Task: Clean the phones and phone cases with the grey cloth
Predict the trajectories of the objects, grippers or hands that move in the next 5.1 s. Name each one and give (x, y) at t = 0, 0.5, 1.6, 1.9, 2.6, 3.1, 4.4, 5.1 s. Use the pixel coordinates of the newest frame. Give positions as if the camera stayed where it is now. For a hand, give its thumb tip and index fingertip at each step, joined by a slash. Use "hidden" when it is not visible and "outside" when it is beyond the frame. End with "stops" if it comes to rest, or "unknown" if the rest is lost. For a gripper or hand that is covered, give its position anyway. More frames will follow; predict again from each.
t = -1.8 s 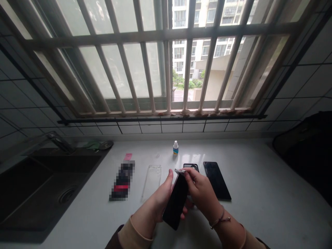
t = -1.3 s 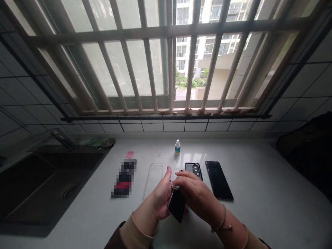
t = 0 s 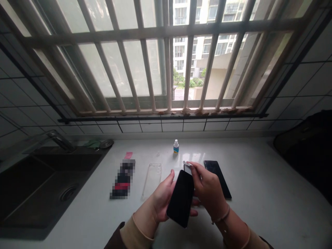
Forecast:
pink smartphone: (181, 199) (178, 194) (174, 188) (178, 194) (169, 183) (164, 179) (182, 177) (176, 185)
grey cloth: (188, 167) (174, 174) (180, 184) (184, 165) (173, 187) (168, 199) (191, 185) (184, 180)
left hand: (174, 170)/(195, 182) (171, 167)/(188, 173) (168, 165)/(186, 172) (174, 168)/(191, 176) (165, 165)/(180, 170) (159, 162)/(172, 165) (166, 164)/(182, 162) (163, 166)/(179, 165)
right hand: (192, 169)/(186, 165) (181, 186)/(169, 179) (187, 175)/(178, 177) (190, 173)/(183, 165) (180, 196)/(167, 189) (172, 216)/(160, 209) (197, 182)/(190, 181) (192, 174)/(185, 169)

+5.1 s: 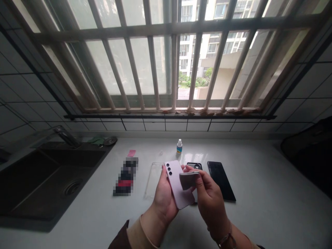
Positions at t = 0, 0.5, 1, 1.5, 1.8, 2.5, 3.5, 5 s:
pink smartphone: (179, 185) (192, 201) (177, 185) (168, 180) (174, 185) (175, 185) (166, 178) (159, 179)
grey cloth: (188, 180) (184, 169) (175, 184) (168, 200) (188, 180) (175, 181) (170, 188) (175, 198)
left hand: (166, 165)/(183, 165) (183, 171)/(197, 172) (170, 163)/(185, 170) (158, 161)/(173, 165) (170, 163)/(180, 171) (169, 163)/(185, 170) (160, 162)/(174, 166) (157, 166)/(159, 163)
right hand: (197, 175)/(189, 169) (192, 178)/(183, 168) (183, 191)/(171, 186) (176, 210)/(165, 209) (196, 173)/(188, 173) (184, 190)/(173, 183) (181, 196)/(170, 188) (180, 184)/(173, 184)

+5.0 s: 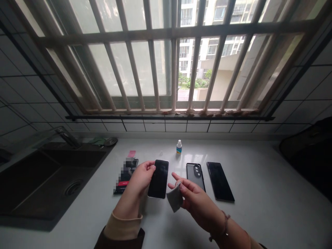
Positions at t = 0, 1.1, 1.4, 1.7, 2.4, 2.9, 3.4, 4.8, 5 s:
grey cloth: (175, 198) (174, 202) (174, 202) (174, 203) (180, 191) (193, 183) (197, 181) (190, 176) (190, 177)
black-rimmed translucent phone case: (196, 179) (196, 179) (196, 179) (196, 179) (196, 179) (196, 179) (196, 186) (176, 184) (177, 185)
left hand: (157, 166)/(159, 163) (164, 171)/(154, 169) (163, 174)/(155, 169) (163, 174)/(156, 169) (169, 173)/(158, 167) (171, 172)/(156, 165) (172, 168)/(168, 160) (169, 161)/(181, 163) (170, 162)/(183, 165)
right hand: (180, 184)/(173, 184) (179, 187)/(170, 190) (178, 186)/(170, 189) (178, 188)/(169, 189) (179, 183)/(178, 191) (197, 175)/(197, 180) (203, 176)/(200, 180) (192, 167)/(189, 170) (190, 169)/(186, 171)

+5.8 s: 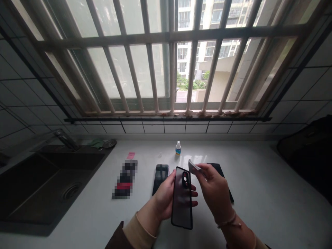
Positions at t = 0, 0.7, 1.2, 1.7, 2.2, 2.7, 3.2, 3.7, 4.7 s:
grey cloth: (194, 167) (184, 176) (181, 177) (168, 203) (185, 179) (177, 180) (170, 199) (176, 190) (179, 190)
black-rimmed translucent phone case: (182, 198) (182, 199) (181, 198) (171, 184) (172, 187) (178, 191) (168, 182) (172, 185) (169, 185)
left hand: (176, 170)/(193, 179) (181, 173)/(194, 176) (179, 172)/(191, 174) (165, 165)/(180, 170) (168, 163)/(180, 168) (173, 166)/(188, 172) (160, 162)/(174, 165) (165, 163)/(179, 169) (165, 162)/(178, 168)
right hand: (194, 171)/(193, 168) (188, 179)/(180, 173) (184, 182)/(176, 177) (171, 206)/(165, 208) (190, 172)/(182, 173) (180, 186)/(172, 181) (173, 208)/(166, 210) (180, 187)/(175, 191) (183, 185)/(179, 188)

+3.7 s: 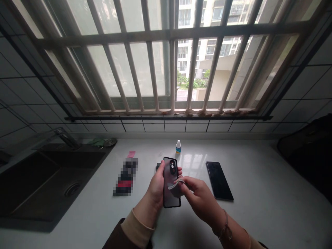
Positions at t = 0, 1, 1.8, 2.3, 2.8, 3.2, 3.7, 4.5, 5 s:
grey cloth: (176, 188) (179, 188) (180, 174) (175, 193) (194, 169) (189, 169) (182, 174) (174, 205) (192, 182)
black-rimmed translucent phone case: (172, 183) (169, 183) (179, 189) (166, 179) (174, 193) (175, 198) (177, 205) (174, 183) (169, 186)
left hand: (165, 161)/(179, 167) (165, 161)/(178, 166) (173, 165)/(180, 169) (160, 159)/(170, 162) (177, 169)/(188, 174) (184, 174)/(190, 181) (176, 168)/(190, 188) (171, 164)/(176, 170) (164, 161)/(177, 161)
right hand: (180, 184)/(175, 188) (183, 183)/(179, 186) (185, 179)/(178, 176) (176, 192)/(173, 197) (197, 166)/(194, 168) (193, 173)/(188, 169) (188, 179)/(180, 174) (180, 204)/(171, 205) (198, 179)/(192, 177)

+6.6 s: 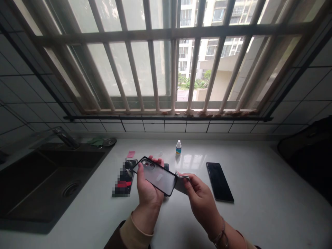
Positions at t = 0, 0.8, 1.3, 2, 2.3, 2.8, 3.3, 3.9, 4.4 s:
grey cloth: (182, 183) (191, 190) (182, 194) (186, 188) (187, 188) (192, 171) (216, 175) (213, 176) (206, 170)
black-rimmed translucent phone case: (155, 176) (158, 175) (181, 187) (186, 181) stops
black smartphone: (220, 181) (220, 181) (220, 181) (220, 181) (220, 181) (220, 181) (220, 182) (217, 179) (206, 172)
left hand: (140, 163)/(151, 158) (140, 159)/(156, 155) (171, 163)/(177, 167) (187, 207)/(182, 199) (184, 202)/(182, 202) (189, 198)/(186, 198) (207, 176)/(212, 178) (206, 175)/(213, 180) (187, 165)/(197, 164)
right hand: (185, 180)/(179, 178) (193, 181)/(187, 181) (180, 183)/(179, 190) (188, 180)/(185, 182) (188, 182)/(186, 184) (199, 168)/(195, 169) (220, 171)/(218, 174) (216, 171)/(213, 174) (207, 162)/(203, 167)

